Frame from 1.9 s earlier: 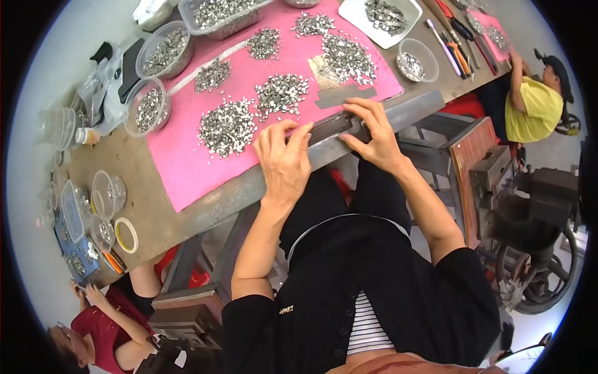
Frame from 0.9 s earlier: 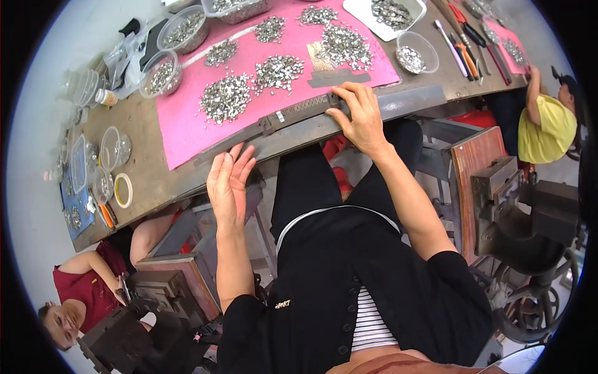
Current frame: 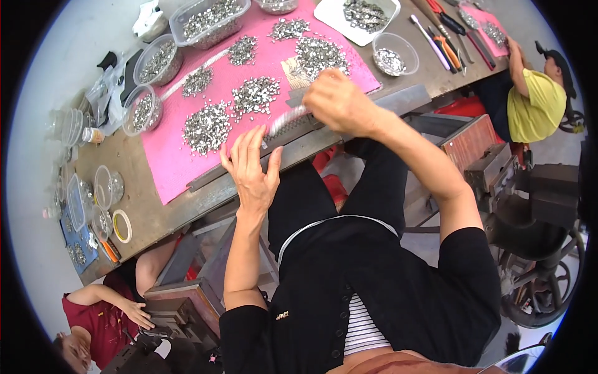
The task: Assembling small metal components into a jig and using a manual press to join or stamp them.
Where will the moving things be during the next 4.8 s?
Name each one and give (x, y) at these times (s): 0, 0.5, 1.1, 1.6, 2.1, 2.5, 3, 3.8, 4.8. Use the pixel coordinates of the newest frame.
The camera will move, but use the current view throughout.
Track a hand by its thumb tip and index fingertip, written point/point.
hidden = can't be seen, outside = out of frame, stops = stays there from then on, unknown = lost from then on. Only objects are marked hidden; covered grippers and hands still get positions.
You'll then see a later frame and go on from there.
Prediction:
left hand: (278, 149)/(263, 126) (338, 100)/(333, 75) (308, 97)/(310, 88) (315, 89)/(315, 84) (319, 91)/(316, 87) (310, 90)/(312, 85) (312, 91)/(311, 88) (293, 128)/(290, 123) (268, 144)/(256, 136)
right hand: (313, 109)/(312, 104) (538, 295)/(505, 307) (534, 260)/(490, 271) (341, 86)/(338, 80) (337, 84)/(338, 80) (335, 86)/(337, 84) (337, 84)/(337, 80) (309, 123)/(304, 117) (335, 87)/(334, 83)

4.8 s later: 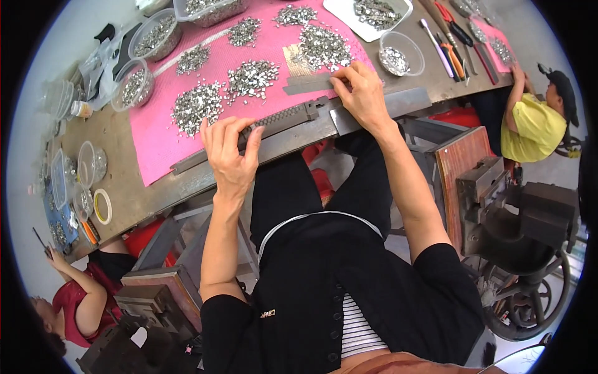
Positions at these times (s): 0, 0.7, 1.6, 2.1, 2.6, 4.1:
left hand: (261, 129)/(249, 120) (258, 143)/(239, 126) (264, 133)/(248, 106) (230, 110)/(229, 105) (234, 109)/(233, 103) (232, 113)/(231, 108)
right hand: (336, 79)/(336, 75) (298, 115)/(295, 110) (298, 112)/(294, 105) (244, 100)/(239, 98) (247, 101)/(246, 97) (263, 107)/(258, 101)

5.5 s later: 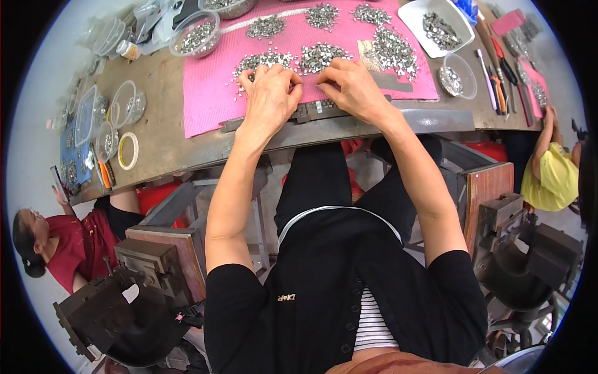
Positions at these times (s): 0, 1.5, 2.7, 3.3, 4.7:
left hand: (297, 87)/(296, 85) (284, 92)/(285, 76) (291, 83)/(290, 79) (296, 88)/(293, 84) (307, 92)/(307, 89)
right hand: (323, 84)/(321, 81) (312, 74)/(305, 71) (342, 98)/(342, 93) (347, 105)/(344, 100) (346, 84)/(345, 79)

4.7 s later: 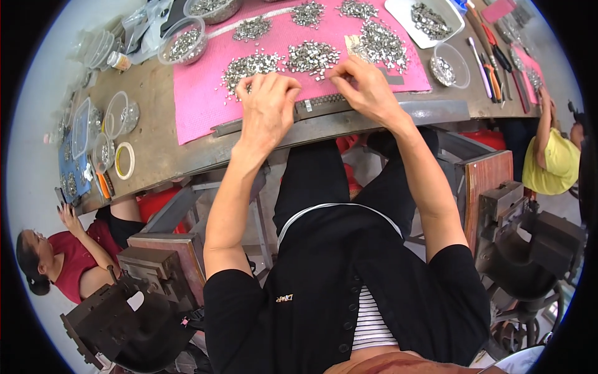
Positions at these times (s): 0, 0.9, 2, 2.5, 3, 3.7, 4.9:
left hand: (295, 91)/(295, 88) (333, 99)/(331, 92) (333, 102)/(331, 96) (336, 100)/(330, 88) (321, 101)/(318, 95) (323, 101)/(322, 96) (301, 123)/(288, 111)
right hand: (334, 81)/(334, 76) (363, 94)/(361, 87) (444, 66)/(443, 62) (387, 81)/(386, 74) (384, 83)/(389, 78) (355, 96)/(359, 94) (364, 114)/(372, 98)

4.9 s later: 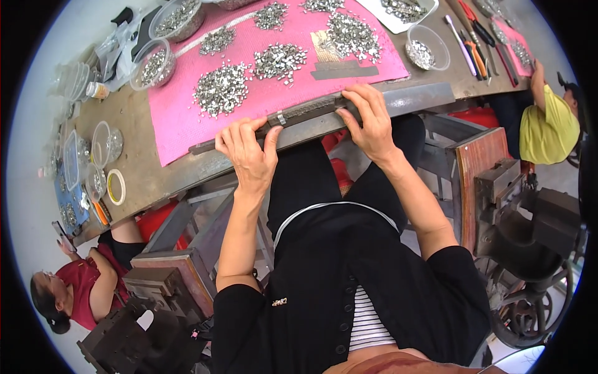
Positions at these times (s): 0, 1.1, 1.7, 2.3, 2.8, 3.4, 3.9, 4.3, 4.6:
left hand: (278, 128)/(262, 119) (279, 105)/(280, 87) (270, 89)/(268, 84) (280, 105)/(277, 100) (285, 111)/(280, 103) (297, 109)/(293, 101) (296, 106)/(291, 99) stops
right hand: (341, 110)/(346, 93) (308, 85)/(300, 76) (306, 71)/(298, 67) (307, 92)/(306, 86) (298, 106)/(298, 99) (300, 80)/(304, 75) (304, 78)/(302, 73) (302, 81)/(301, 75) (303, 97)/(302, 92)

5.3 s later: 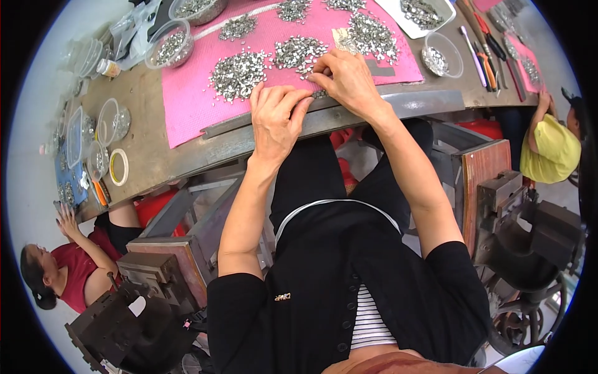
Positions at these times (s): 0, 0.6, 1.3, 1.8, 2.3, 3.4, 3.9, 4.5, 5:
left hand: (309, 100)/(306, 93) (309, 99)/(308, 93) (306, 96)/(304, 91) (304, 78)/(296, 74) (291, 78)/(287, 77) (300, 85)/(297, 82) (294, 78)/(291, 76) (306, 82)/(304, 79) (324, 91)/(324, 83)
right hand: (313, 75)/(321, 71) (321, 90)/(323, 88) (325, 92)/(327, 87) (313, 70)/(311, 63) (323, 85)/(326, 82) (316, 69)/(313, 66) (320, 69)/(318, 64) (335, 87)/(334, 84) (328, 59)/(326, 53)

